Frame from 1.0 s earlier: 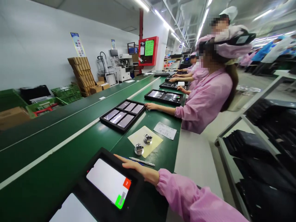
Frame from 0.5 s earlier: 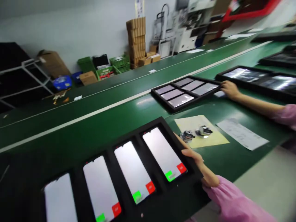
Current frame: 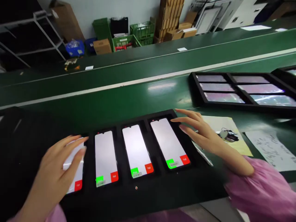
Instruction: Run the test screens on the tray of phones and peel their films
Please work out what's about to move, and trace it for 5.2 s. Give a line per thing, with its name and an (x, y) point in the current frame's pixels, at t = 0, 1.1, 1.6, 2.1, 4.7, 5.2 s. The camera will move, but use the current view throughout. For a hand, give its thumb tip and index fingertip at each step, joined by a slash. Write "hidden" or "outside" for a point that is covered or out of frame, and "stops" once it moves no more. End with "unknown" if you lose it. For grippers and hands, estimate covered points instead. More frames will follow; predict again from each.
clear screen film with barcode label: (137, 150) (137, 150) (137, 150) (137, 150) (133, 114) (138, 120)
right hand: (177, 126)/(170, 121) (193, 134)/(186, 135) (171, 122)/(170, 120) (194, 128)/(188, 127) (148, 118)/(152, 118) (149, 120)/(154, 120)

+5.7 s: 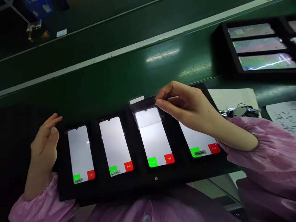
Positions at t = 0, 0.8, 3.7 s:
clear screen film with barcode label: (146, 112) (150, 109) (161, 135)
clear screen film with barcode label: (116, 147) (116, 147) (109, 114)
left hand: (59, 130)/(64, 119) (103, 123)/(104, 122) (71, 131)/(75, 129)
right hand: (155, 102)/(160, 103) (161, 103)/(165, 102) (119, 109)/(118, 108)

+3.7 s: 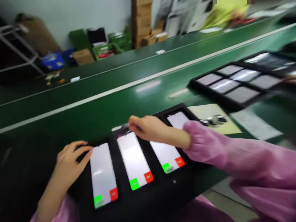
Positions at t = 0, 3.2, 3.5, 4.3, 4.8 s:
clear screen film with barcode label: (124, 131) (134, 157) stops
clear screen film with barcode label: (104, 175) hidden hidden (85, 152) (87, 170)
left hand: (88, 152)/(89, 151) (78, 168)/(80, 172) (76, 155)/(91, 146) (74, 155)/(85, 148) (84, 153)/(90, 148)

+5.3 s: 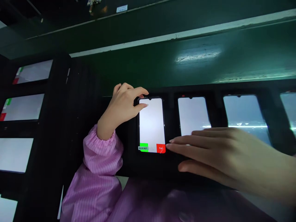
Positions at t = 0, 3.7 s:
left hand: (143, 104)/(147, 96) (162, 149)/(161, 130)

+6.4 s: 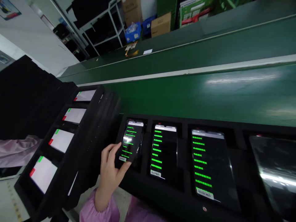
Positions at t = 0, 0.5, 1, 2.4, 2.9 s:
left hand: (127, 158)/(121, 143) (126, 169)/(125, 155) (126, 170)/(126, 156) (129, 158)/(120, 140) (153, 169)/(145, 144)

